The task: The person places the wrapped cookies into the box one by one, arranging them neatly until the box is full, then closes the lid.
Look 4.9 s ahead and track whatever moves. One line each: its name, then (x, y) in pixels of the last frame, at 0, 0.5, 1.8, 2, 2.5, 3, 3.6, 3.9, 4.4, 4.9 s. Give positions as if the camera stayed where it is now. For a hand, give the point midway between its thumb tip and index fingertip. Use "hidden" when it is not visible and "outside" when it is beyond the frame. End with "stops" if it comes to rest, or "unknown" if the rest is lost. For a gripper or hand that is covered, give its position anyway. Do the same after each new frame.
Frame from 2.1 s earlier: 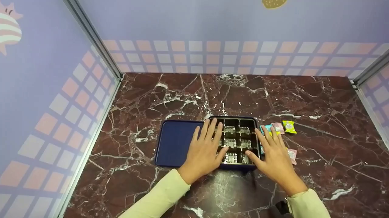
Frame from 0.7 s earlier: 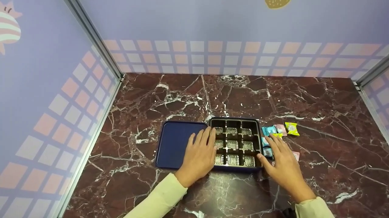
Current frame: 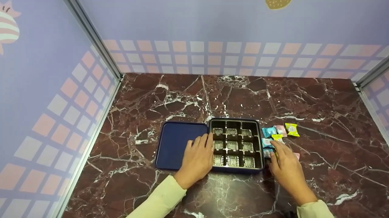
left hand: (210, 138) (209, 139) (207, 146) stops
right hand: (268, 144) (270, 146) (265, 151) (264, 151) (264, 152) (264, 152) (266, 151) (268, 150) (268, 147) (266, 145)

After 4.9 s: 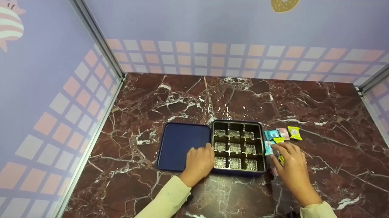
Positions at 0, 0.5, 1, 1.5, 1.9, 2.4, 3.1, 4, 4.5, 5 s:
blue wrapped cookie: (270, 151) (267, 150) (262, 151) (258, 153) (256, 156) (254, 159) (253, 160) stops
right hand: (269, 148) (265, 149) (260, 149) (256, 150) (254, 153) (251, 155) (249, 157) (250, 159) (250, 159) (252, 157)

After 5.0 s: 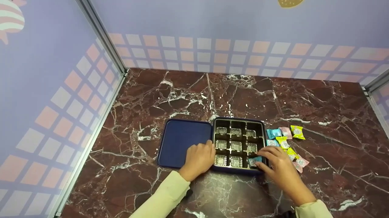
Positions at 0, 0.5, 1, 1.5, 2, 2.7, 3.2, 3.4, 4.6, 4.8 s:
blue wrapped cookie: (272, 143) (272, 143) (272, 143) (272, 143) (272, 143) (272, 143) (270, 144) (270, 145) (272, 152) (273, 153)
right hand: (254, 156) (257, 154) (260, 153) (264, 148) (267, 146) (268, 145) (267, 143) (267, 143) (268, 149) (268, 150)

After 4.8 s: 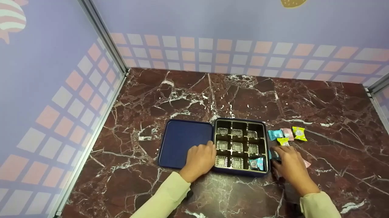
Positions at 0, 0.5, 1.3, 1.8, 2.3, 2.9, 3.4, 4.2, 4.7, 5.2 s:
blue wrapped cookie: (274, 154) (274, 153) (274, 152) (274, 149) (274, 145) (273, 144) (272, 143) (268, 144) (264, 145) (261, 146)
right hand: (270, 151) (270, 150) (271, 149) (273, 147) (274, 144) (273, 142) (271, 142) (266, 142) (263, 143) (260, 143)

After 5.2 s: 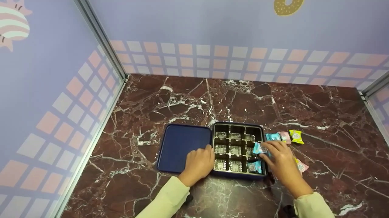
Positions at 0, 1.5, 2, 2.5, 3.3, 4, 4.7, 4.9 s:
right hand: (258, 147) (252, 147) (253, 147) (256, 146) (265, 141) (271, 139) (275, 137) (276, 137)

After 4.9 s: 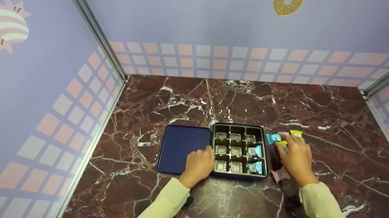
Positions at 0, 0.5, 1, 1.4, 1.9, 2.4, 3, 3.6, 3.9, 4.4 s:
right hand: (276, 137) (275, 136) (273, 136) (273, 135) (270, 136) (270, 133) (268, 133) (265, 131) (268, 132) (267, 136)

